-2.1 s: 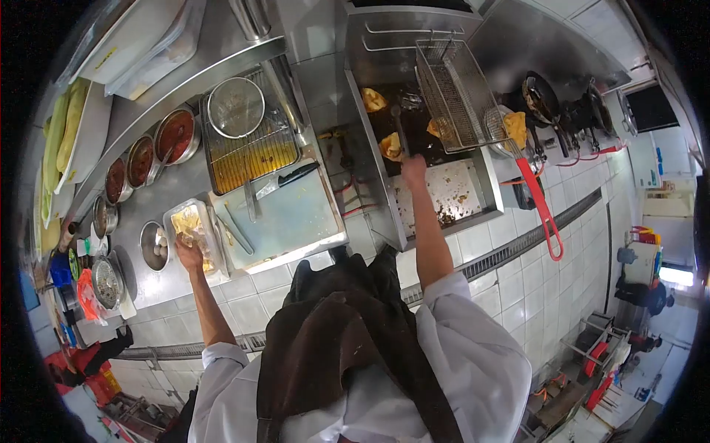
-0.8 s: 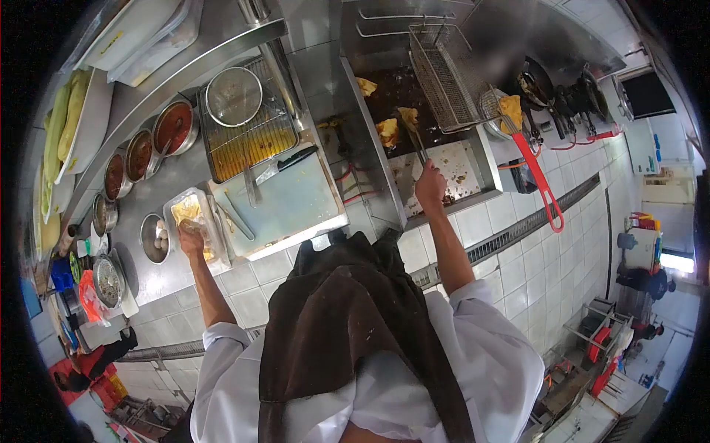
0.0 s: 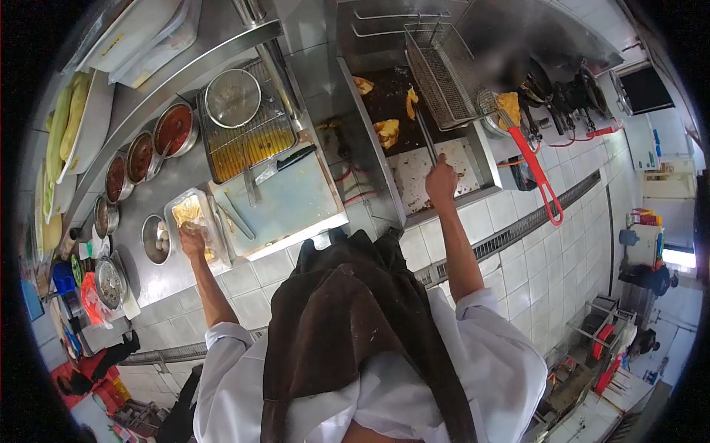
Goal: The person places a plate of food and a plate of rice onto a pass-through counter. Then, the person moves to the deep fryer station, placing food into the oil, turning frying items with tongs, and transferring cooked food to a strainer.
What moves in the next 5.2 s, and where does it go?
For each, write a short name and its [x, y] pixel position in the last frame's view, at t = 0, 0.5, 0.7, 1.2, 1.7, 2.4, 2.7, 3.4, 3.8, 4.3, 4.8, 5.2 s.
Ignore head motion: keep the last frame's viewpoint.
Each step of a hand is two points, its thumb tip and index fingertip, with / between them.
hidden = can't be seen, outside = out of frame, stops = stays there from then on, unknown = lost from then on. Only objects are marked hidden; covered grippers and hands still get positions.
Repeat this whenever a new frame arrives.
long metal tongs: [427, 140] [424, 145] [426, 141] [468, 94] [533, 130] [566, 126] [509, 106] [420, 143] [411, 143] [414, 130] [421, 137] [399, 131]
golden fried wonton: [412, 103] [403, 109] [401, 103] [416, 47] [512, 109] stops
golden fried wonton: [386, 133] [386, 133] [386, 133] [386, 133] [386, 133] [386, 133] [386, 133] [387, 135] [398, 119] [392, 113] [386, 111] [381, 109]
left hand: [196, 228]/[185, 222] [195, 228]/[182, 221] [193, 222]/[180, 216] [219, 203]/[205, 193] [253, 202]/[234, 201] [253, 218]/[238, 209] [216, 241]/[202, 235] [210, 262]/[195, 258] [208, 243]/[192, 237] [205, 240]/[191, 236] [191, 235]/[179, 230] [185, 210]/[183, 218]
right hand: [434, 171]/[443, 156] [437, 178]/[447, 163] [442, 175]/[450, 161] [488, 138]/[493, 127] [540, 150]/[543, 146] [570, 146]/[574, 145] [530, 144]/[533, 130] [438, 159]/[439, 164] [429, 167]/[431, 157] [430, 156]/[428, 146] [436, 156]/[441, 156] [418, 152]/[420, 157]

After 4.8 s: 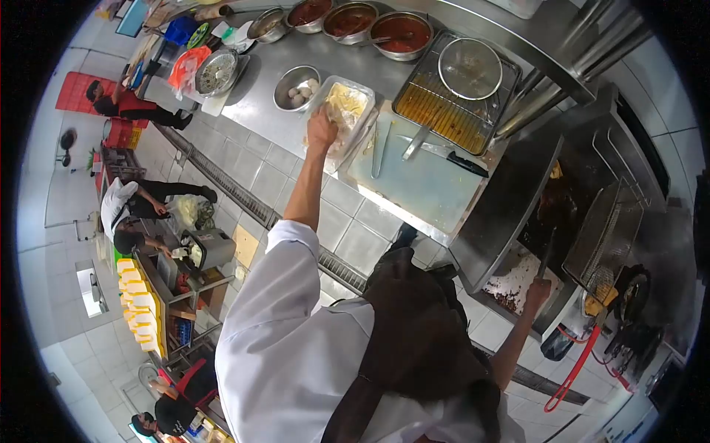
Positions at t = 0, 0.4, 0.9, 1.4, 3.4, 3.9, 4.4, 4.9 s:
long metal tongs: [547, 254] [540, 232] [537, 229] [543, 258] [604, 330] [614, 256] [624, 276] [634, 302]
golden fried wonton: [545, 206] [544, 201] [542, 195] [547, 210] [598, 297] stops
folded yellow wonton: hidden hidden hidden hidden hidden [339, 101] [423, 99] [569, 217]
left hand: [332, 119]/[327, 105] [345, 96]/[336, 98] [332, 97]/[322, 100] [332, 88]/[337, 88] [345, 93]/[333, 87] [332, 89]/[334, 88] [414, 89]/[422, 89] [566, 214]/[568, 212]
right hand: [539, 276]/[541, 280] [534, 261]/[532, 265] [528, 255]/[528, 255] [527, 289]/[535, 288] [593, 346]/[594, 350] [621, 293]/[630, 282] [622, 316]/[628, 309] [614, 355]/[614, 353]

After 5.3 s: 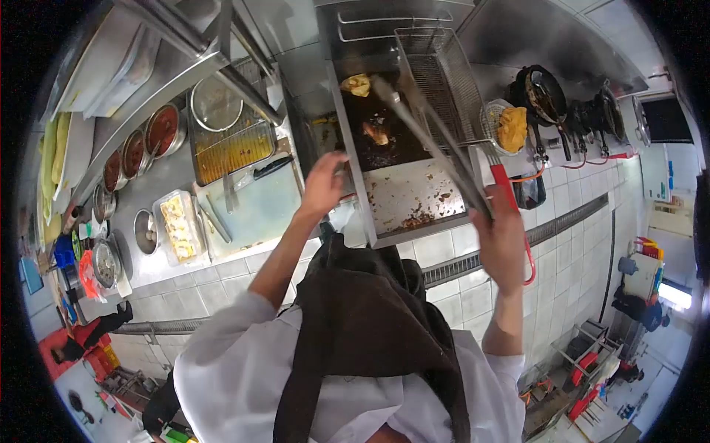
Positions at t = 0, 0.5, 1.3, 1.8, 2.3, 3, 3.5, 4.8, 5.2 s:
long metal tongs: [435, 142] [392, 148] [411, 163] [411, 164] [401, 160] [402, 155] [398, 149] [391, 137] [374, 159]
folded yellow wonton: [376, 133] [369, 138] [381, 134] [381, 134] [391, 133] [377, 132] [377, 130] [401, 100] [414, 80]
left hand: [337, 175]/[342, 156] [196, 243]/[192, 235] [191, 232]/[183, 230] [201, 229]/[187, 229] [202, 230]/[188, 230] [202, 230]/[187, 230] [202, 229]/[187, 230] [174, 229]/[168, 221] [181, 207]/[172, 208]
right hand: [477, 208]/[486, 191] [402, 180]/[406, 167] [419, 194]/[424, 193] [414, 191]/[416, 190] [419, 188]/[422, 177] [420, 185]/[423, 175] [412, 182]/[419, 167] [396, 165]/[405, 156] [379, 190]/[388, 185]

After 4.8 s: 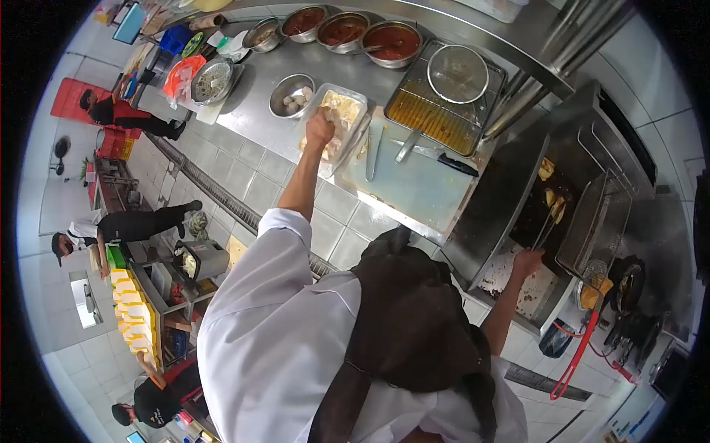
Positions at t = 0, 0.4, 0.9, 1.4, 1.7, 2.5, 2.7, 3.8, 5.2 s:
long metal tongs: [545, 230] [531, 236] [531, 242] [534, 249] [530, 266] [543, 262] [546, 247] [539, 246] [549, 250]
folded yellow wonton: [555, 204] [572, 198] stops
folded yellow wonton: hidden hidden [343, 104] [343, 93] [452, 133] [538, 205] [535, 202] [521, 201] [538, 202]
left hand: [329, 121]/[329, 109] [350, 111]/[340, 103] [349, 108]/[347, 100] [357, 89]/[355, 85] [477, 134]/[481, 129] [514, 222]/[519, 217] [472, 204]/[477, 199] [437, 191]/[441, 189] [431, 185]/[432, 186]
right hand: [531, 251]/[540, 250] [515, 259]/[522, 261] [513, 266]/[519, 267] [513, 277]/[518, 276] [510, 291]/[514, 294] [527, 291]/[535, 288] [535, 273]/[541, 269] [525, 271]/[532, 265] [530, 268]/[536, 268]

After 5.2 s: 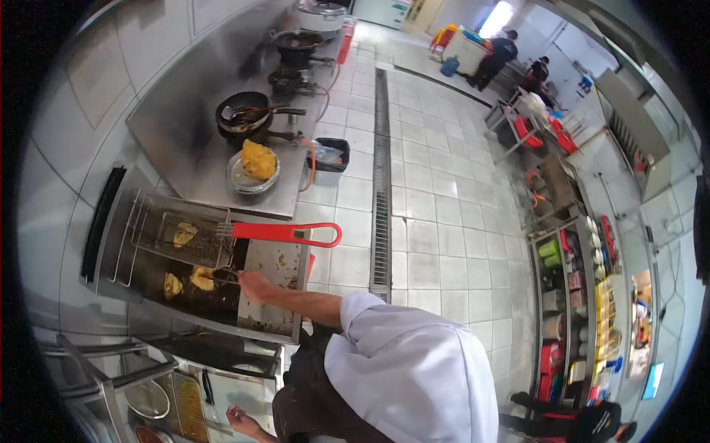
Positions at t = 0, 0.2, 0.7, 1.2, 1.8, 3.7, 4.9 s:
long metal tongs: [224, 277] [225, 272] [230, 283] [232, 291] [234, 300] hidden [234, 289]
folded yellow wonton: [202, 277] [203, 261] [200, 241] stops
left hand: [233, 410]/[233, 407] [230, 411]/[229, 408] [226, 415]/[222, 414] outside outside unknown
right hand: [249, 289]/[246, 279] [253, 286]/[250, 274] [257, 291]/[254, 281] [265, 302]/[262, 294] [266, 310]/[262, 299] unknown

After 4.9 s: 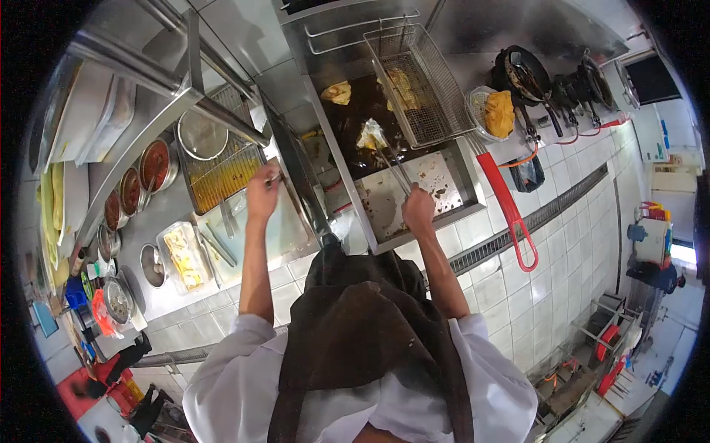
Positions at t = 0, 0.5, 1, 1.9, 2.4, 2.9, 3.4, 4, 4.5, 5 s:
long metal tongs: [394, 166] [390, 165] [385, 167] [377, 159] [374, 160] [380, 158] [381, 168] [399, 182] [408, 171] [412, 187]
folded yellow wonton: [371, 135] [353, 145] [348, 159] [345, 145] [338, 147] [324, 158] [324, 158] [324, 158] [390, 138] [409, 137]
folded yellow wonton: hidden [190, 273] [190, 273] [190, 273] [190, 273] [190, 273] [182, 282] [178, 233] [311, 143] [358, 130]
left hand: [275, 180]/[275, 169] [183, 272]/[179, 267] [188, 272]/[180, 266] [192, 272]/[182, 269] [190, 271]/[183, 269] [186, 275]/[186, 273] [172, 277]/[169, 276] [173, 233]/[172, 225] [311, 143]/[309, 134] [353, 127]/[350, 112]
right hand: [410, 200]/[416, 188] [404, 196]/[409, 189] [395, 195]/[400, 189] [389, 182]/[399, 171] [389, 185]/[397, 175] [389, 183]/[398, 170] [390, 193]/[401, 187] [409, 213]/[418, 207] [412, 198]/[422, 191] [416, 221]/[427, 213]

